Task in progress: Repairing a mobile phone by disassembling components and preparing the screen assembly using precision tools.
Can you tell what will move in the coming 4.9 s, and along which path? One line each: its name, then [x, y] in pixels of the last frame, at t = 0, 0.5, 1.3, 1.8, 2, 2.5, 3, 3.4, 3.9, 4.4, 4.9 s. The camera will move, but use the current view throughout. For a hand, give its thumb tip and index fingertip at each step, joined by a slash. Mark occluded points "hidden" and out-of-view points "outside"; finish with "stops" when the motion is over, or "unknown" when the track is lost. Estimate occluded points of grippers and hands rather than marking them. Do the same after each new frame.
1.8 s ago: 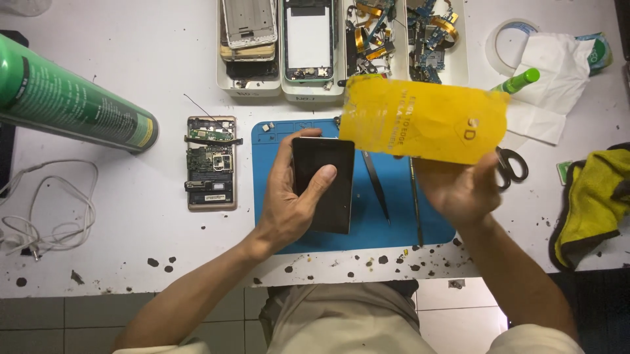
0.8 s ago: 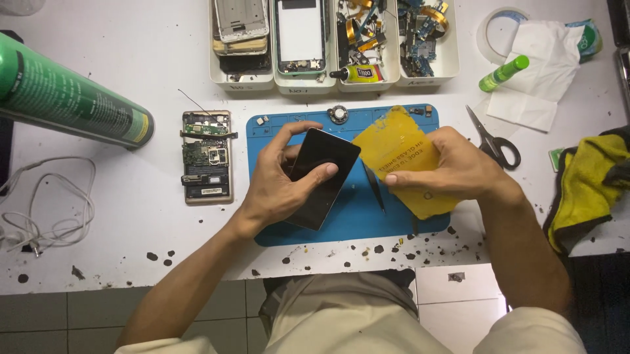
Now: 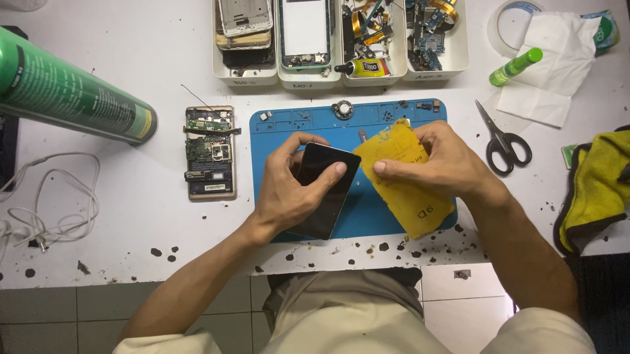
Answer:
yellow plastic screen-protector sheet: [404, 179] [389, 180] [388, 176] [385, 179] [383, 179] [384, 180] [387, 179] [385, 183] [384, 186] stops
right hand: [375, 172]/[380, 170] [358, 160]/[367, 167] [358, 160]/[366, 165] [355, 162]/[361, 166] [352, 160]/[357, 165] [355, 162]/[358, 168] [356, 155]/[365, 165] [355, 160]/[363, 172] [358, 162]/[362, 173] stops

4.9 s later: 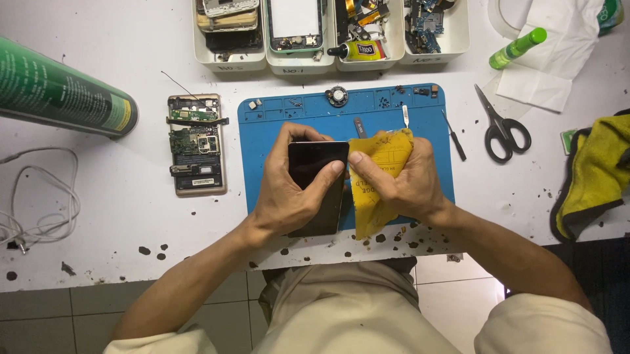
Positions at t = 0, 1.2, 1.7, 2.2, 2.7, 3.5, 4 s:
black phone screen assembly: [316, 188] [326, 170] [321, 176] [320, 176] [316, 171] [320, 171] [333, 185]
yellow plastic screen-protector sheet: [382, 181] [393, 164] [386, 172] [385, 172] [381, 177] [387, 170] [392, 167]
left hand: [340, 165]/[323, 143] [334, 150]/[341, 115] [328, 147]/[342, 123] [325, 147]/[341, 124] [314, 143]/[330, 115] [297, 144]/[335, 119] [286, 151]/[343, 131]
right hand: [352, 157]/[361, 169] [362, 133]/[366, 147] [356, 145]/[365, 158] [354, 147]/[361, 157] [343, 153]/[348, 161] [357, 148]/[365, 156] [365, 142]/[371, 152]

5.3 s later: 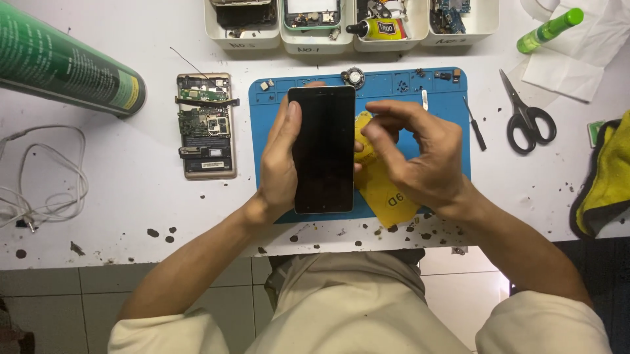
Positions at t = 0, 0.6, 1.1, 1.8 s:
black phone screen assembly: [323, 149] [340, 93] [338, 101] [340, 101]
left hand: [293, 104]/[324, 87] [309, 124]/[279, 63] [295, 101]/[296, 80] [350, 148]/[323, 83]
right hand: [365, 134]/[371, 105] [378, 156]/[383, 130] [366, 164]/[363, 128] [363, 160]/[349, 135]

